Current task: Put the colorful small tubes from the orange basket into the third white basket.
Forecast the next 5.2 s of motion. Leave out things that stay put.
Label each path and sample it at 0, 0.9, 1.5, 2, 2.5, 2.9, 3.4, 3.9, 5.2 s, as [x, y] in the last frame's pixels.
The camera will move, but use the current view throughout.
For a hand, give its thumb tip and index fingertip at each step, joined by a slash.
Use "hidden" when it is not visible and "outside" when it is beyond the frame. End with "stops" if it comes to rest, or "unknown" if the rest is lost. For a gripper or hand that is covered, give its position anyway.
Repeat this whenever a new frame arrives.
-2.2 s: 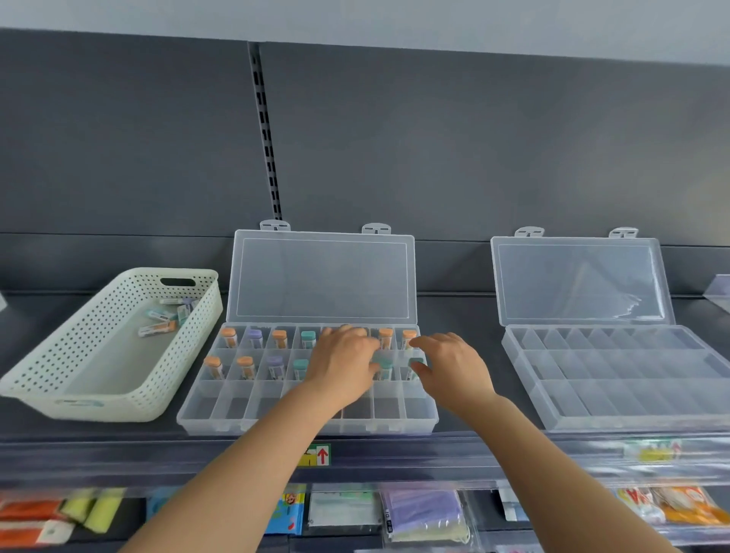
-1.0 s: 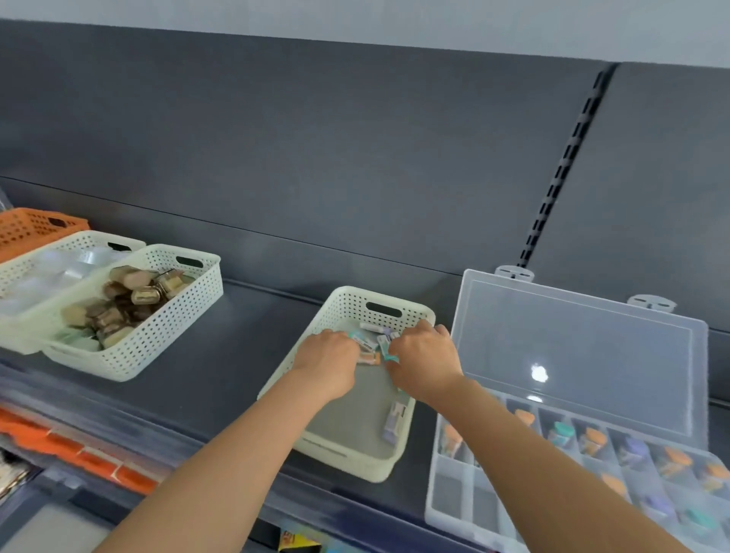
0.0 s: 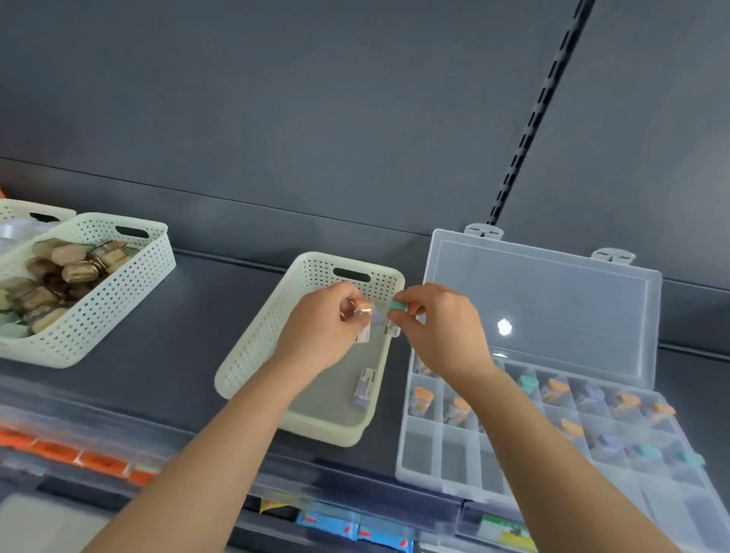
orange-capped small tube: [360, 309] hidden hidden [425, 455] stops
teal-capped small tube: [397, 310] [458, 455] [460, 459] stops
teal-capped small tube: hidden hidden hidden hidden hidden hidden [321, 327] [434, 350] [503, 465]
purple-capped small tube: [364, 388] [364, 388] [364, 388] [364, 388] [364, 388] [355, 356] [344, 318] [473, 357] [538, 474]
left hand: [367, 310]/[367, 307] [438, 439]/[440, 445] [435, 439]/[436, 441] [420, 413]/[430, 399] [291, 398]/[301, 397] [299, 387]/[298, 379] [323, 328]/[325, 325] [440, 360]/[440, 355] [516, 456]/[518, 438]
right hand: [394, 308]/[394, 299] [456, 439]/[450, 430] [455, 447]/[453, 434] [444, 430]/[446, 407] [348, 379]/[347, 356] [362, 389]/[357, 363] [334, 315]/[335, 311] [466, 357]/[464, 352] [538, 469]/[530, 456]

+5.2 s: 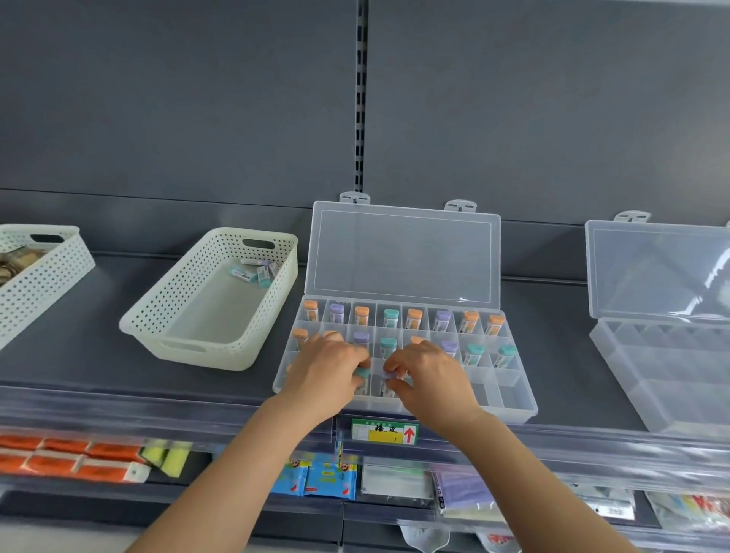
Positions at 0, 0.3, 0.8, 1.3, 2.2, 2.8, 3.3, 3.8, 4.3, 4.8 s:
teal-capped small tube: [243, 274] [243, 274] [243, 274] [243, 274] [240, 273] [300, 281] [425, 360] [425, 385] stops
teal-capped small tube: [263, 276] [263, 276] [263, 276] [263, 276] [245, 252] [317, 280] [470, 367] [486, 400] [499, 403] [504, 418]
left hand: [368, 366]/[373, 354] [368, 371]/[373, 355] [290, 310]/[294, 299] [207, 276]/[221, 270] [233, 267]/[236, 261] [295, 275]/[304, 258] [425, 349]/[431, 334] [421, 371]/[426, 368] [423, 375]/[428, 362] [410, 368]/[421, 346]
right hand: [383, 372]/[381, 365] [382, 374]/[382, 356] [342, 335]/[339, 313] [255, 277]/[260, 266] [255, 257]/[259, 249] [338, 290]/[341, 279] [457, 358]/[459, 346] [453, 380]/[451, 370] [448, 379]/[444, 367] [435, 375]/[433, 353]

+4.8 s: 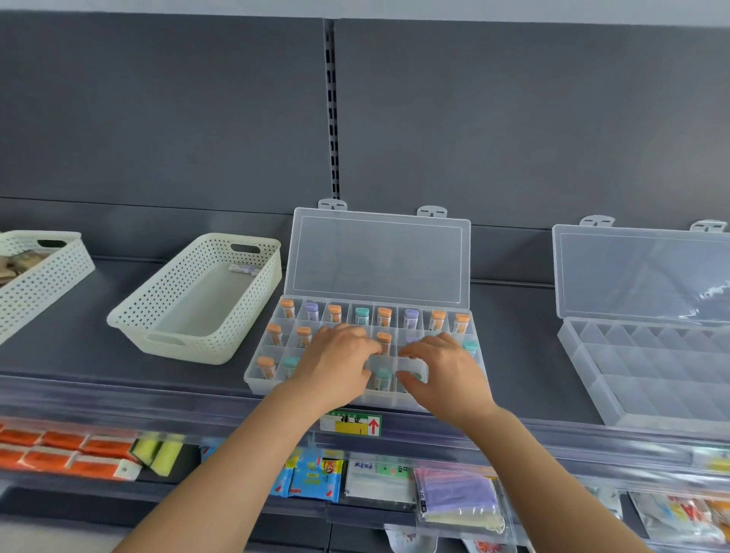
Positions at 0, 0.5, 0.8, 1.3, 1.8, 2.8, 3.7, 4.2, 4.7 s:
purple-capped small tube: [241, 269] [241, 269] [241, 269] [241, 269] [239, 268] [390, 327] [448, 383] [445, 386] [441, 388]
purple-capped small tube: [254, 271] [254, 271] [254, 271] hidden hidden [425, 325] [476, 384] [476, 382] hidden
left hand: [372, 360]/[384, 340] [257, 298]/[265, 286] [195, 281]/[210, 275] [215, 276]/[240, 262] [236, 270]/[237, 266] [400, 332]/[396, 327] [449, 375]/[446, 373] [455, 373]/[445, 370] [378, 326]/[374, 320]
right hand: [395, 367]/[396, 347] [305, 314]/[302, 295] [245, 278]/[246, 264] [259, 280]/[261, 275] [258, 260]/[256, 259] [425, 326]/[424, 318] [473, 374]/[464, 369] [468, 375]/[465, 361] [414, 341]/[408, 327]

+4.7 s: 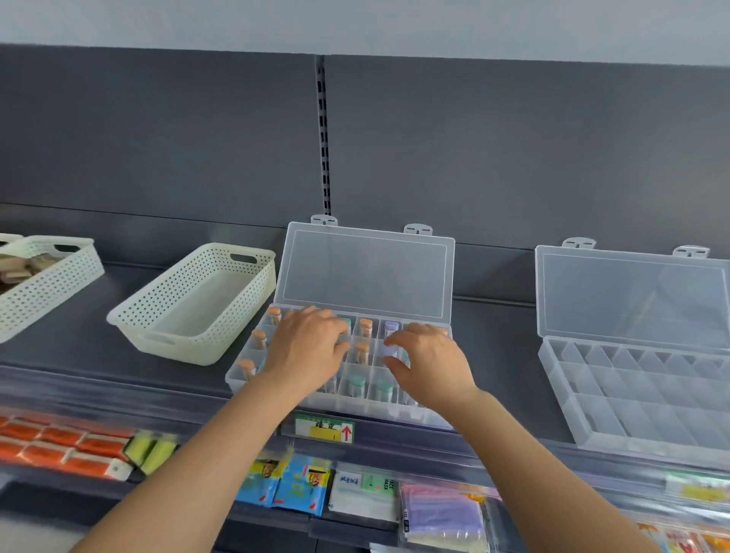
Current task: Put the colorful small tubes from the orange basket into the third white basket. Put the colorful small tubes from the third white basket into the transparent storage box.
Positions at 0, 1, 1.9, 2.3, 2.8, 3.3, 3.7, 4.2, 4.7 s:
white perforated basket of brown and green sharpeners: [31, 279] [31, 279] [31, 279] [21, 291] [45, 290] [41, 266] [89, 272] [237, 354] [437, 357]
left hand: [350, 334]/[349, 328] [147, 296]/[146, 281] outside outside outside outside [21, 241]/[47, 224] [180, 302]/[202, 269] [383, 299]/[396, 281]
right hand: [384, 350]/[381, 337] [187, 304]/[211, 289] outside/[23, 287] [45, 279]/[54, 273] [69, 277]/[78, 273] [75, 259]/[75, 248] [125, 268]/[146, 247] [296, 372]/[316, 340] [521, 378]/[533, 354]

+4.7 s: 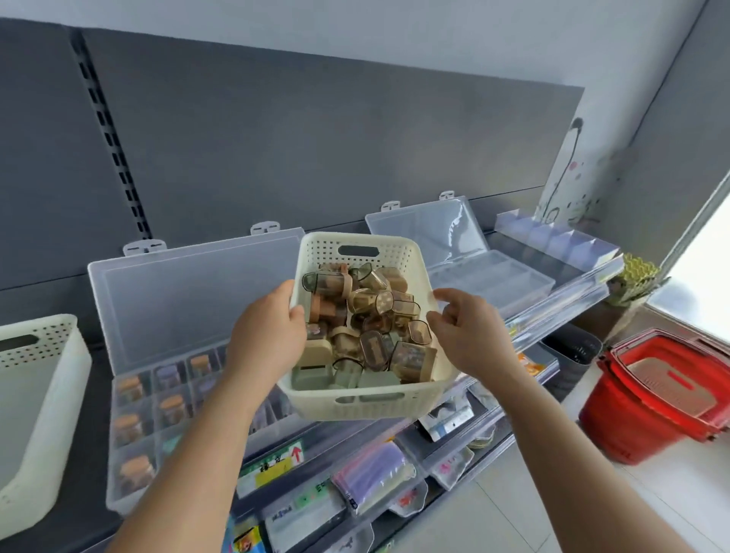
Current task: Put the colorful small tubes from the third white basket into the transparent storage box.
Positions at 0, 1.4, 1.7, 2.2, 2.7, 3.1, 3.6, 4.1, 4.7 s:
white perforated basket of brown and green sharpeners: [364, 327] [407, 289] [402, 300] stops
brown translucent sharpener: hidden hidden hidden hidden hidden [400, 246] [433, 260] [430, 276] [430, 278]
olive-tan translucent sharpener: hidden hidden hidden hidden hidden [420, 249] [448, 258] [443, 270] [441, 274]
left hand: [294, 299]/[295, 277] [355, 286]/[340, 274] [348, 298]/[335, 288] [352, 298]/[333, 284] [360, 288]/[353, 273] [394, 239]/[392, 235] [433, 266]/[421, 249] [431, 278]/[418, 271] [433, 280]/[419, 278]
right hand: [433, 308]/[429, 288] [435, 267]/[424, 256] [428, 277]/[417, 266] [422, 277]/[418, 264] [386, 289]/[382, 276] [416, 255]/[411, 239] [444, 264]/[433, 249] [441, 273]/[427, 269] [436, 274]/[428, 274]

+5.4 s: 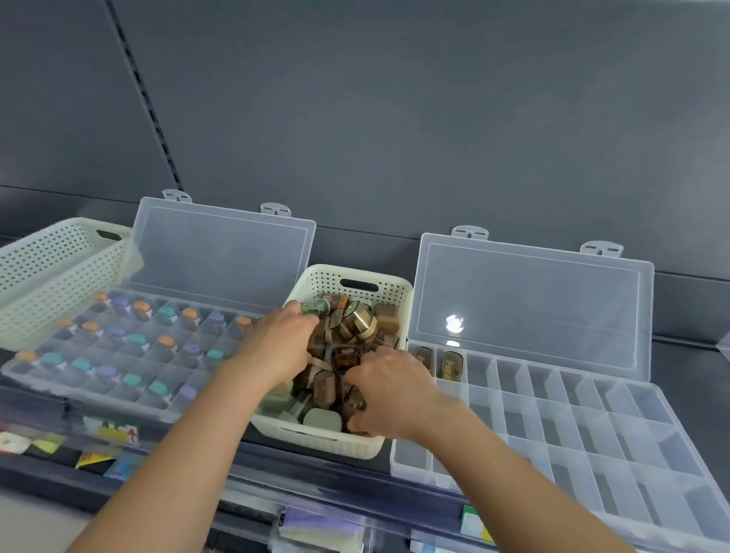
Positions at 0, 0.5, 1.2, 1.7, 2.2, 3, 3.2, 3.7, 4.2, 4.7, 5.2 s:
reddish-brown translucent sharpener: hidden [353, 316] [488, 352] [484, 365] [479, 368] [479, 368] [479, 368] [479, 368] [479, 368] [479, 368] hidden
tan translucent sharpener: hidden [385, 339] [525, 362] [517, 375] [513, 376] [513, 376] [513, 376] [513, 376] hidden hidden hidden
tan translucent sharpener: hidden hidden hidden hidden hidden hidden [299, 355] [391, 339] [560, 372] [550, 372] [541, 379]
smoky brown translucent sharpener: hidden hidden hidden hidden hidden hidden [328, 369] [424, 348] [601, 381] [586, 382] [577, 386]
left hand: [304, 347]/[315, 327] [362, 327]/[365, 285] [497, 364]/[502, 334] [487, 369]/[495, 352] [487, 363]/[483, 343] [275, 373]/[295, 352] [303, 376]/[313, 333] [416, 372]/[412, 327] [572, 362]/[571, 334] [562, 383]/[556, 346] [558, 384]/[544, 367]
right hand: [346, 406]/[354, 388] [380, 359]/[380, 332] [516, 367]/[516, 338] [512, 374]/[512, 373] [491, 363]/[494, 340] [318, 401]/[313, 366] [317, 383]/[326, 351] [409, 368]/[417, 333] [596, 393]/[595, 359] [585, 387]/[580, 356] [578, 385]/[571, 376]

